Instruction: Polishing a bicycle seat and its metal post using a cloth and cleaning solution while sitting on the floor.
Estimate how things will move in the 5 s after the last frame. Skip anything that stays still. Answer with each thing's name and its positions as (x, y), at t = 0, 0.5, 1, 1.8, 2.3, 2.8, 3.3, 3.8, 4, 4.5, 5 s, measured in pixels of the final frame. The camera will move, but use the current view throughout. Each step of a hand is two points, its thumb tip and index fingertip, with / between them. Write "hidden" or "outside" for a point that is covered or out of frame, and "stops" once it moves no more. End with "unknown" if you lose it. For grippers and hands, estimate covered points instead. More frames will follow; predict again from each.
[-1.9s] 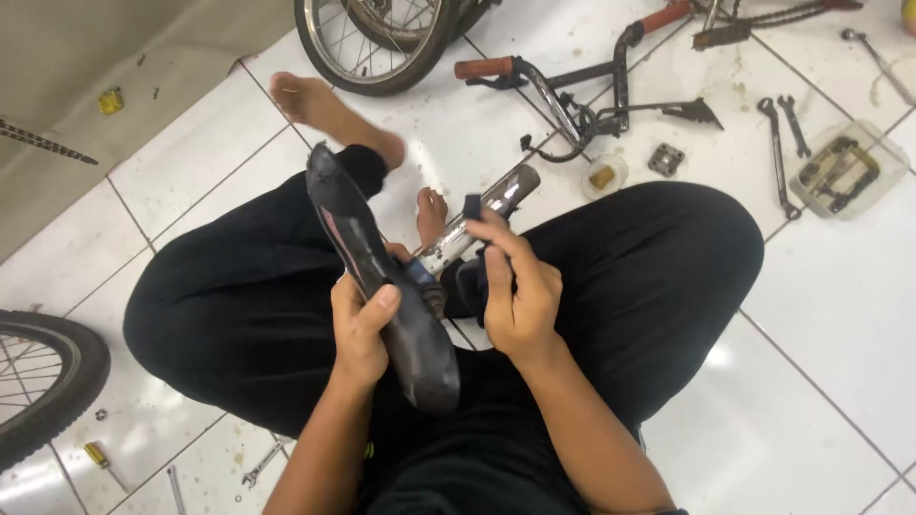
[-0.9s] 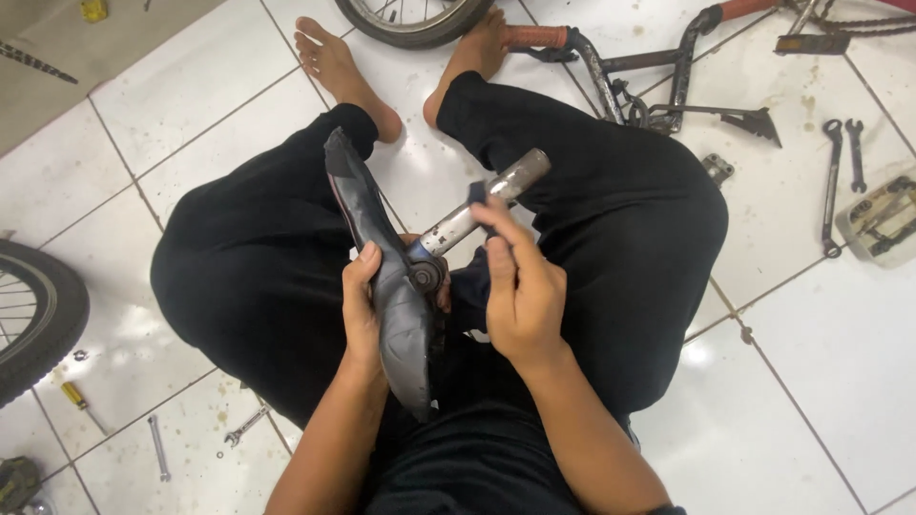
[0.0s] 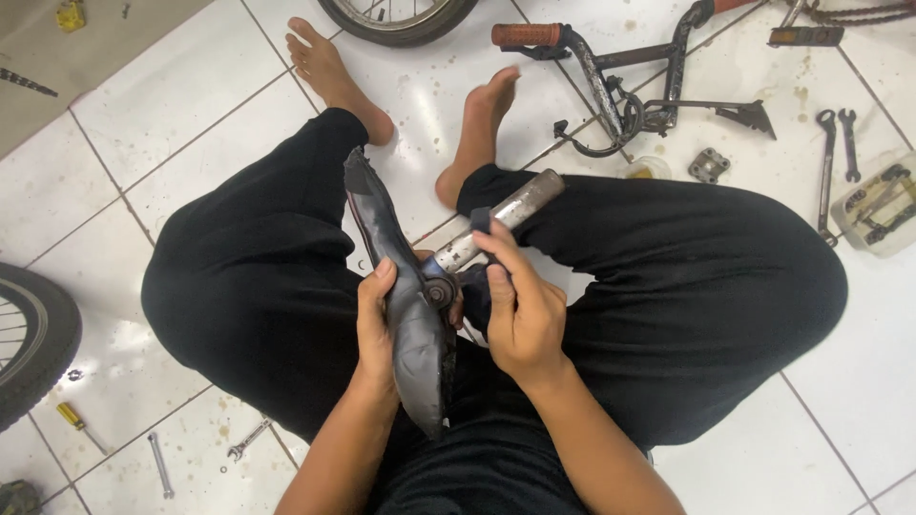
black bicycle seat with metal post: (408, 289) (418, 288) (424, 283) (431, 295) (432, 281) (433, 277) (443, 294) (491, 237) (519, 237) (544, 132) (532, 94)
dark navy cloth: (478, 279) (494, 282) (510, 265) (513, 274) (510, 274) (543, 269) (525, 275) (574, 253) (569, 255) (616, 170) (604, 103)
left hand: (372, 259)/(444, 287) (386, 248)/(451, 280) (397, 238)/(459, 266) (412, 251)/(451, 284) (407, 247)/(454, 273) (408, 247)/(455, 249) (428, 259)/(472, 269) (499, 185)/(495, 239) (543, 192)/(517, 243) (567, 122)/(557, 146) (554, 76)/(552, 110)
right hand: (496, 262)/(473, 235) (521, 244)/(503, 213) (552, 233)/(528, 204) (535, 265)/(514, 237) (511, 286)/(489, 261) (515, 277)/(494, 248) (540, 255)/(531, 224) (600, 223)/(594, 194) (587, 236)/(580, 210) (643, 156)/(643, 129) (632, 86)/(629, 61)

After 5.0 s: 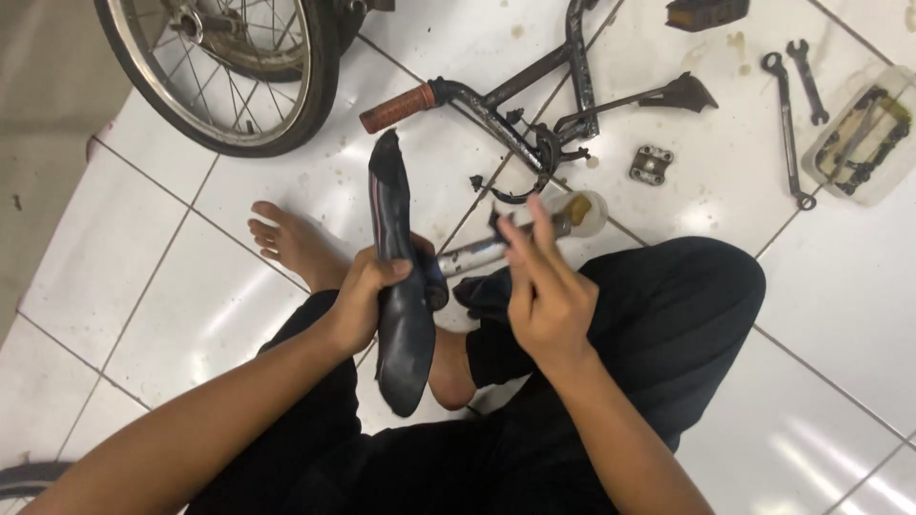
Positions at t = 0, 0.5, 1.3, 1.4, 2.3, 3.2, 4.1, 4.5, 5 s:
black bicycle seat with metal post: (405, 272) (389, 245) (366, 241) (365, 237) (355, 225) (365, 233) (349, 234) stops
dark navy cloth: (487, 283) (473, 251) (464, 185) (462, 182) (424, 197) (415, 202) (418, 193) (446, 169) (442, 169)
left hand: (418, 260)/(441, 256) (397, 228)/(420, 229) (372, 222)/(398, 223) (368, 215)/(395, 221) (372, 205)/(385, 222) (377, 220)/(388, 232) (351, 228)/(378, 232) (356, 225)/(380, 221) (355, 208)/(379, 210)
right hand: (515, 242)/(500, 215) (491, 215)/(480, 181) (477, 193)/(459, 165) (463, 196)/(437, 186) (435, 199)/(405, 186) (425, 227)/(394, 215) (402, 240)/(381, 226) (425, 214)/(406, 200) (426, 213)/(410, 201)

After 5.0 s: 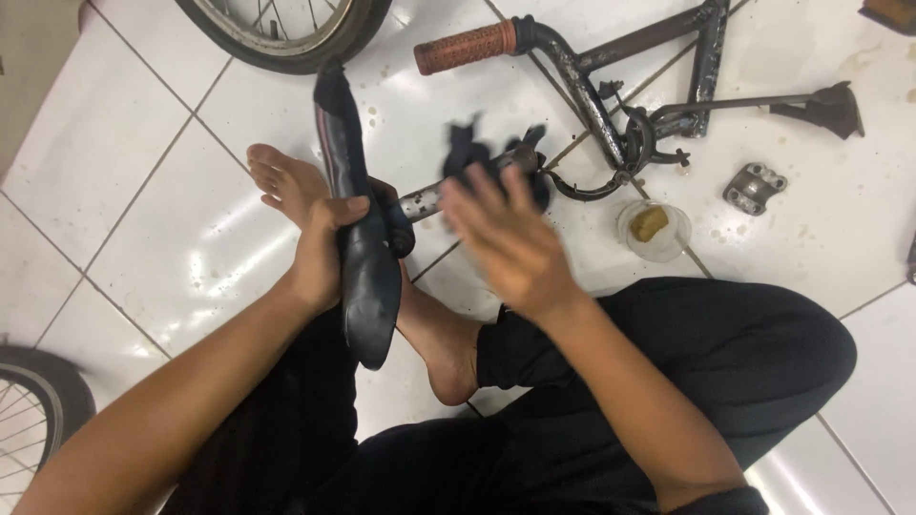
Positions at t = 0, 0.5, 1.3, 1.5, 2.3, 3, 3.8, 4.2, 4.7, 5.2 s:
black bicycle seat with metal post: (362, 222) (363, 220) (382, 259) (379, 266) (385, 267) (383, 268) (384, 267) (371, 232) (356, 233) (348, 236)
dark navy cloth: (490, 163) (494, 163) (475, 204) (463, 207) (485, 198) (467, 206) (493, 176) (503, 160) (504, 163) (492, 161)
left hand: (372, 203)/(401, 193) (372, 220)/(397, 197) (422, 263)/(408, 227) (415, 259)/(414, 251) (415, 301)/(413, 252) (408, 299)/(425, 253) (414, 311)/(397, 241) (388, 254)/(378, 211) (346, 189)/(383, 209) (344, 188)/(387, 243)
right hand: (459, 215)/(442, 203) (469, 218)/(453, 203) (484, 197)/(461, 170) (433, 265)/(406, 240) (471, 200)/(457, 165) (439, 240)/(408, 212) (469, 209)/(434, 188) (502, 186)/(474, 157) (486, 197)/(460, 175) (475, 207)/(457, 194)

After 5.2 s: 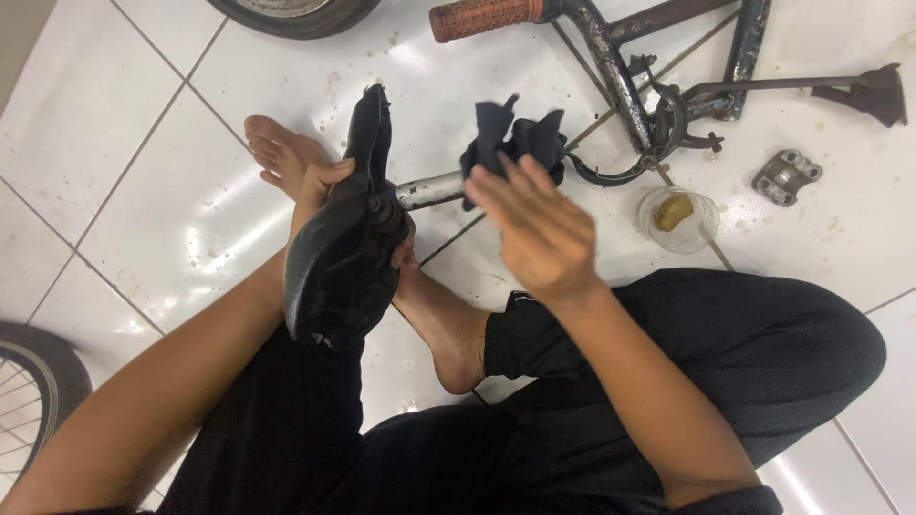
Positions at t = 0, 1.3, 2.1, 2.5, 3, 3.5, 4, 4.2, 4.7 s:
black bicycle seat with metal post: (352, 223) (355, 228) (368, 238) (357, 224) (338, 214) (350, 201) (385, 199) (388, 208) (377, 214)
dark navy cloth: (511, 146) (496, 178) (521, 236) (519, 205) (519, 199) (516, 192) (493, 193) (462, 243) (442, 202)
left hand: (349, 171)/(394, 232) (371, 193)/(371, 188) (378, 219)/(401, 215) (369, 216)/(389, 201) (331, 199)/(369, 186) (343, 185)/(379, 172) (410, 222)/(405, 187) (409, 236)/(391, 198) (392, 225)/(389, 207)
right hand: (490, 196)/(472, 182) (445, 221)/(426, 210) (528, 168)/(535, 232) (576, 163)/(536, 176) (566, 172)/(553, 157) (564, 174)/(542, 157) (523, 197)/(499, 187) (469, 248)/(445, 238) (422, 259)/(416, 210)

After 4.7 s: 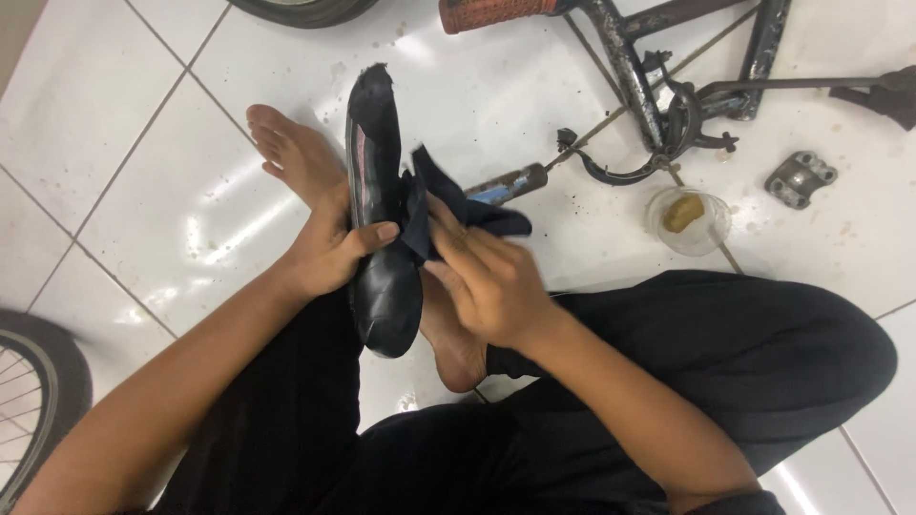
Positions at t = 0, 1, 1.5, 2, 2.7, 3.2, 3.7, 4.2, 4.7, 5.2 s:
black bicycle seat with metal post: (381, 215) (365, 211) (399, 219) (424, 239) (422, 224) (383, 209) (362, 213) (376, 227) (400, 183) (461, 131)
dark navy cloth: (447, 203) (442, 187) (469, 243) (456, 211) (458, 207) (495, 166) (504, 151) (497, 182) (505, 209) (480, 230)
left hand: (395, 226)/(393, 207) (372, 196)/(386, 186) (413, 225)/(405, 212) (444, 251)/(422, 220) (436, 218)/(415, 207) (400, 204)/(390, 200) (371, 182)/(382, 183) (366, 151)/(409, 186) (357, 162)/(358, 119) (436, 206)/(419, 128)
right hand: (426, 261)/(420, 211) (460, 229)/(438, 199) (493, 237)/(486, 194) (464, 262)/(447, 223) (457, 256)/(451, 203) (486, 202)/(490, 158) (495, 192)/(487, 151) (468, 205)/(476, 162) (470, 221)/(496, 187) (456, 228)/(476, 194)

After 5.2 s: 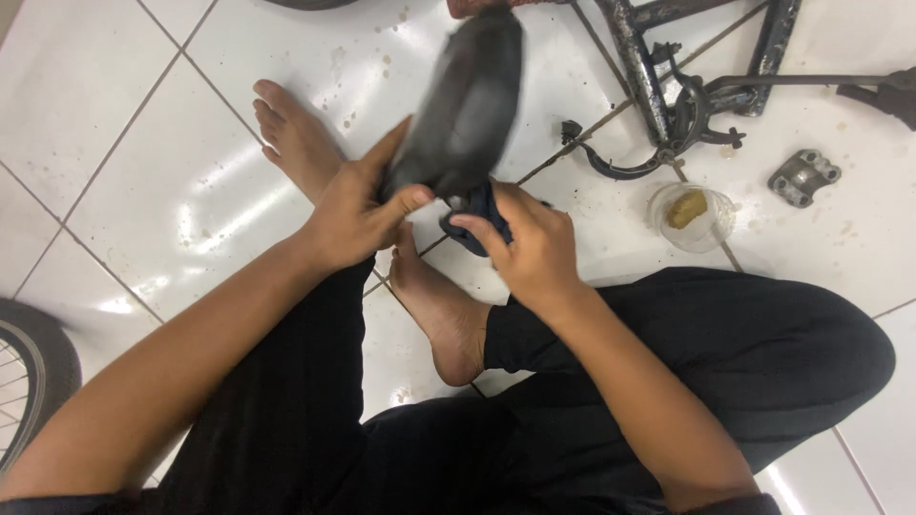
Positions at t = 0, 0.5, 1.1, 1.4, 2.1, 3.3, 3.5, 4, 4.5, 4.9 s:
black bicycle seat with metal post: (458, 117) (389, 109) (403, 112) (400, 105) (457, 155) (479, 183) (485, 184) stops
dark navy cloth: (477, 220) (465, 190) (490, 184) (543, 179) (516, 140) (518, 154) (497, 163) (491, 162) (493, 157) (477, 163)
left hand: (432, 195)/(414, 114) (377, 131)/(394, 155) (402, 165)/(376, 132) (420, 198)/(373, 135) (419, 245)/(405, 151) (444, 241)/(442, 155) (443, 244)/(437, 156) (448, 249)/(436, 139) (449, 244)/(436, 125) (453, 245)/(437, 122)
right hand: (452, 218)/(473, 183) (459, 222)/(443, 197) (479, 195)/(490, 145) (540, 187)/(547, 155) (511, 178)/(499, 140) (502, 177)/(509, 151) (475, 205)/(471, 173) (480, 186)/(479, 162) (483, 174)/(485, 150) (469, 206)/(458, 183)

